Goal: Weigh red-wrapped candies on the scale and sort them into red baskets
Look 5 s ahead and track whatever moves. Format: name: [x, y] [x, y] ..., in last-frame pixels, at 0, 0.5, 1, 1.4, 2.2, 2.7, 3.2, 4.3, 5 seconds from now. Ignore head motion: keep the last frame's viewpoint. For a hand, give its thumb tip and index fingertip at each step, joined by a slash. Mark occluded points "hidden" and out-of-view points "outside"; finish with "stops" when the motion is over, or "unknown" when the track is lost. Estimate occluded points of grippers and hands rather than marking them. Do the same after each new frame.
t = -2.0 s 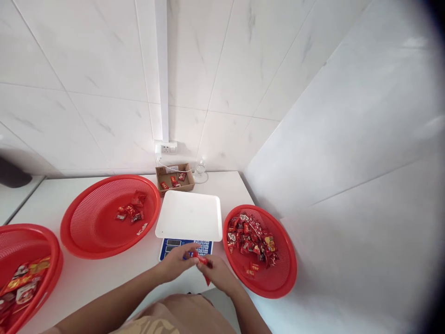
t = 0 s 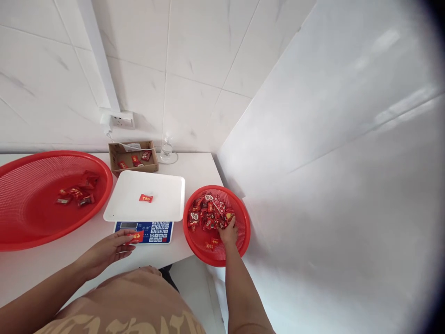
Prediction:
orange-red candy with yellow lettering: [137, 237] [153, 237] [163, 238] [162, 244] [148, 244] [150, 205] stops
red candy with white round picture: hidden hidden hidden hidden hidden hidden hidden [150, 211] [136, 213]
dark red candy with white print: hidden hidden hidden hidden hidden hidden [140, 257] [112, 239] [110, 237]
left hand: [139, 235]/[136, 233] [155, 233]/[152, 232] [166, 235]/[161, 234] [166, 242]/[161, 241] [152, 243]/[149, 240] [147, 218]/[145, 212] [139, 248]/[148, 245] [115, 227]/[122, 231] [115, 225]/[120, 228]
right hand: [219, 226]/[236, 217] [223, 226]/[234, 219] [223, 231]/[224, 227] [215, 237]/[223, 225] [214, 232]/[220, 224] [206, 236]/[209, 230] [130, 259]/[134, 246] [158, 206]/[159, 204] [156, 204]/[155, 205]

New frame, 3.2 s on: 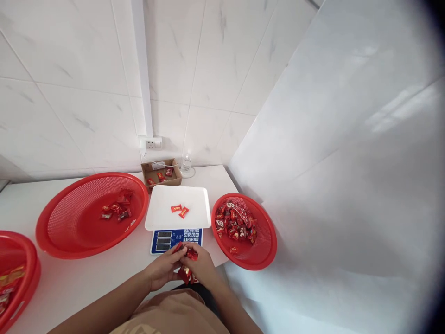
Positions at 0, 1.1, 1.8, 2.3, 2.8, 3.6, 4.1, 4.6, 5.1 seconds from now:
dark red candy with white print: [191, 253] [161, 244] [159, 242] [163, 227] [160, 227] [167, 221] stops
red packet with gold character: hidden hidden hidden [241, 249] [228, 254] [190, 254] [190, 255] [192, 224] [191, 207]
red and white patterned candy: hidden hidden hidden hidden hidden [200, 270] [204, 273] [202, 248] [183, 249]
left hand: [188, 246]/[192, 246] [161, 231]/[166, 235] [161, 230]/[164, 232] [166, 216]/[169, 215] [165, 223]/[164, 220] [192, 252]/[190, 249] [192, 252]/[189, 248] [176, 239]/[174, 242] [182, 239]/[190, 248]
right hand: [181, 257]/[181, 247] [188, 214]/[188, 213] [187, 212]/[186, 213] [239, 229]/[239, 229] [225, 233]/[224, 235] [194, 242]/[192, 245] [197, 245]/[197, 254] [197, 226]/[196, 232] [190, 233]/[187, 234]

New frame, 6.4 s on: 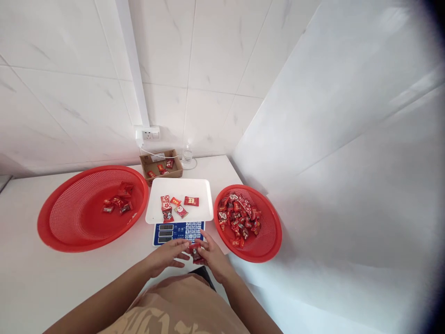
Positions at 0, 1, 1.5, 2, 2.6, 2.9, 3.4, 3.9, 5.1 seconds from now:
dark red and black candy: [197, 251] [179, 238] [180, 236] [178, 236] [183, 246] [173, 251] [167, 253] [165, 254] hidden
orange-red candy with yellow lettering: hidden hidden hidden [234, 220] [198, 229] [198, 236] [191, 210] stops
dark red packet with yellow lettering: hidden hidden hidden hidden [200, 245] [200, 252] [201, 228] [201, 234] [184, 201]
red candy with white round picture: hidden hidden hidden hidden [188, 236] [183, 242] [173, 244] [171, 246] hidden
left hand: [189, 241]/[192, 245] [180, 233]/[181, 231] [181, 231]/[182, 229] [179, 230]/[179, 229] [187, 231]/[189, 234] [182, 236]/[180, 239] [174, 238]/[172, 241] [171, 240]/[168, 244] unknown
right hand: [195, 247]/[199, 230] [221, 224]/[220, 212] [228, 234]/[227, 221] [230, 219]/[232, 214] [195, 232]/[193, 227] [192, 239]/[191, 232] [196, 217]/[201, 211] [199, 226]/[201, 216] [239, 221]/[242, 218]

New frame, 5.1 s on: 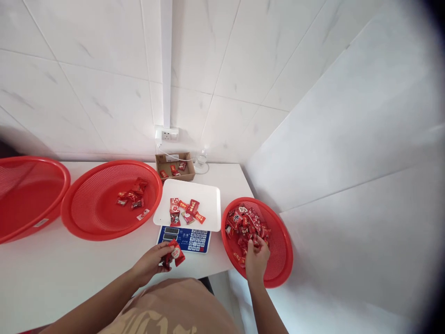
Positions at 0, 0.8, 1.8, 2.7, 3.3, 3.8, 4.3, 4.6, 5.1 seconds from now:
dark red and black candy: hidden [179, 283] [178, 267] [182, 258] [177, 263] [170, 264] [176, 259] [174, 263] [172, 265]
red candy with white round picture: hidden [193, 275] [183, 254] [187, 247] [182, 251] [176, 252] [181, 247] [180, 252] [179, 253]
dark red and silver candy: hidden hidden hidden hidden hidden hidden [236, 241] [224, 252] [223, 248]
right hand: [249, 238]/[252, 234] [194, 275]/[191, 279] [239, 243]/[240, 232] [230, 241]/[231, 233] [237, 244]/[232, 243] [232, 238]/[228, 238] [239, 235]/[236, 234] [224, 244]/[222, 245] [220, 241]/[219, 238]

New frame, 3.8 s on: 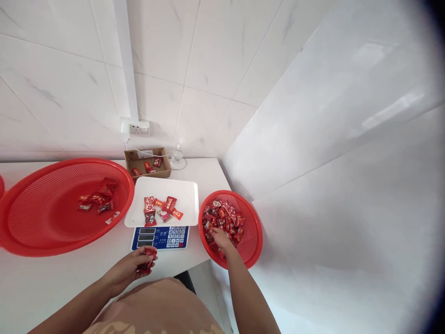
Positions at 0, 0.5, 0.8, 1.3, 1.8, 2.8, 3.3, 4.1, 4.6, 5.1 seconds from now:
dark red and black candy: [144, 267] [150, 260] [148, 265] [146, 267] [152, 258] [157, 260] [161, 252] [164, 248] [164, 247] [161, 251]
dark red and silver candy: hidden [213, 232] [201, 245] [200, 241] [185, 253] hidden hidden hidden hidden hidden
left hand: [158, 254]/[156, 250] [162, 251]/[160, 247] [160, 254]/[157, 253] [158, 255]/[156, 253] [162, 261]/[157, 258] [162, 265]/[159, 262] [166, 257]/[166, 253] [169, 252]/[168, 250] [168, 252]/[168, 250] [165, 257]/[165, 254]
right hand: [210, 230]/[206, 230] [215, 226]/[213, 226] [200, 238]/[199, 239] [197, 235]/[197, 232] [182, 246]/[182, 245] unknown

